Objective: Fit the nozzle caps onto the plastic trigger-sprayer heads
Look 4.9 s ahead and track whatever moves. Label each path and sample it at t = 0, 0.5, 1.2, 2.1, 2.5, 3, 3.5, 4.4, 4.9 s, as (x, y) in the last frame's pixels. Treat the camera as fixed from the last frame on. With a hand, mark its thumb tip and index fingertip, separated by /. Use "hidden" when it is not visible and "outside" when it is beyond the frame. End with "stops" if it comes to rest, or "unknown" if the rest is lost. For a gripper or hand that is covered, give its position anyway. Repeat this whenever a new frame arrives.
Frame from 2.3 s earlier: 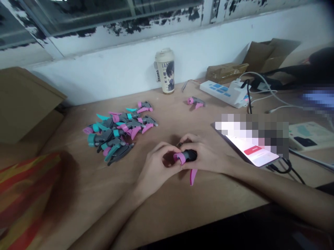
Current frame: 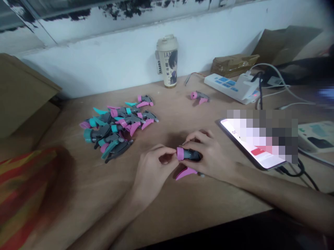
grey and pink trigger-sprayer head: (188, 157) (187, 156) (184, 154) (186, 155) (186, 155) (185, 156) (186, 156) (192, 113) (193, 102)
small white ring cap: hidden hidden (178, 147) (179, 150) hidden hidden hidden (186, 111) (188, 102)
left hand: (177, 157)/(179, 158) (172, 151)/(173, 154) (174, 147)/(177, 150) (177, 152)/(176, 153) (176, 153)/(176, 153) (176, 154)/(178, 156) (177, 155)/(178, 155) (160, 140)/(163, 138) (161, 142)/(163, 140)
right hand: (181, 159)/(183, 153) (181, 157)/(183, 151) (181, 159)/(178, 145) (179, 160)/(179, 147) (180, 162)/(179, 147) (180, 163)/(179, 148) (180, 162)/(178, 147) (184, 119)/(187, 112) (189, 107)/(187, 102)

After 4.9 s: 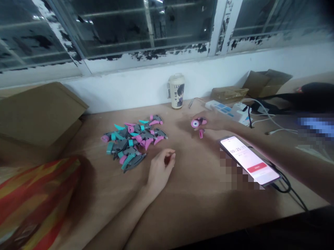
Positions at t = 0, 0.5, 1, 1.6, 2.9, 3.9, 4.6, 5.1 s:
grey and pink trigger-sprayer head: (147, 138) (147, 138) (147, 138) (190, 150) (195, 167) (197, 159) (195, 162) (195, 162)
small white ring cap: hidden hidden hidden (183, 146) hidden (173, 152) (187, 161) (187, 161)
left hand: (174, 156)/(175, 154) (175, 156)/(176, 155) (175, 158)/(176, 156) (179, 158)/(179, 156) (187, 169)/(188, 162) (172, 156)/(173, 159) (183, 161)/(179, 165) (184, 165)/(185, 164)
right hand: (195, 127)/(193, 123) (186, 116)/(185, 112) (157, 136)/(152, 134) (184, 151)/(179, 145) (189, 171)/(187, 167) (190, 164)/(190, 156) (190, 170)/(187, 158) (190, 169)/(187, 158)

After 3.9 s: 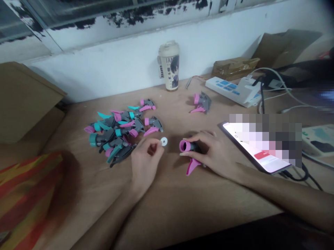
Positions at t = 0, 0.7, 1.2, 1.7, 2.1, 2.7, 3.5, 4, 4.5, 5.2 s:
grey and pink trigger-sprayer head: (192, 149) (188, 154) (189, 154) (189, 154) (188, 155) (187, 153) (189, 146) (192, 90) (188, 95) (183, 100)
grey and pink trigger-sprayer head: (153, 124) (153, 124) (153, 124) (153, 124) (153, 124) (153, 124) (153, 124) (153, 124) (153, 124) (176, 136)
small white ring cap: (164, 142) (180, 151) (181, 151) (180, 152) (181, 151) (181, 150) (183, 142) hidden hidden hidden
left hand: (163, 146)/(164, 149) (176, 151)/(172, 156) (177, 156)/(178, 155) (178, 155)/(179, 154) (179, 156)/(178, 160) (178, 155)/(180, 153) (171, 152)/(171, 146) (170, 150)/(171, 147) (171, 151)/(172, 149) (165, 148)/(165, 146)
right hand: (184, 154)/(185, 145) (184, 163)/(180, 148) (184, 161)/(180, 148) (184, 160)/(180, 148) (183, 160)/(178, 148) (184, 160)/(180, 146) (186, 150)/(183, 138) (186, 81)/(187, 85) unknown

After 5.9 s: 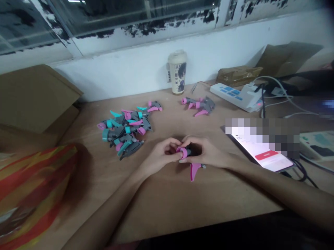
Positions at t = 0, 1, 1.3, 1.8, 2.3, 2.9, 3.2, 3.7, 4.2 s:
grey and pink trigger-sprayer head: (189, 156) (190, 157) (191, 155) (195, 149) (189, 152) stops
small white ring cap: hidden hidden hidden (170, 139) (183, 148) (185, 147) (185, 147) hidden hidden
left hand: (184, 155)/(183, 149) (185, 156)/(185, 150) (182, 153)/(179, 151) (169, 142)/(170, 145) (181, 148)/(177, 154) (183, 149)/(179, 150) (182, 150)/(182, 149) (183, 152)/(183, 151) (182, 152)/(182, 154)
right hand: (183, 162)/(181, 151) (183, 159)/(183, 154) (185, 155)/(185, 151) (185, 151)/(189, 146) (183, 156)/(184, 145) (184, 156)/(184, 146) (183, 155)/(184, 145) (183, 156)/(184, 147) (186, 153)/(183, 147)

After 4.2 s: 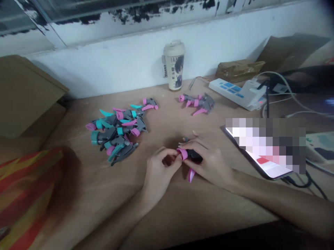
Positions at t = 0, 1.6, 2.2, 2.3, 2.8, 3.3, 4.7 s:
grey and pink trigger-sprayer head: (190, 156) (198, 99) stops
grey and pink trigger-sprayer head: (140, 126) (140, 126) (156, 129) (167, 131) (182, 146) (184, 152) (186, 152)
left hand: (180, 157)/(180, 158) (174, 151)/(175, 153) (173, 153)/(175, 156) (171, 152)/(174, 154) (173, 148)/(176, 144) (180, 159)/(179, 150) (183, 156)/(184, 150)
right hand: (185, 158)/(181, 152) (150, 124)/(153, 123) (154, 134)/(149, 128) (167, 135)/(161, 130) (179, 156)/(176, 145) (181, 161)/(176, 151) (181, 160)/(182, 153)

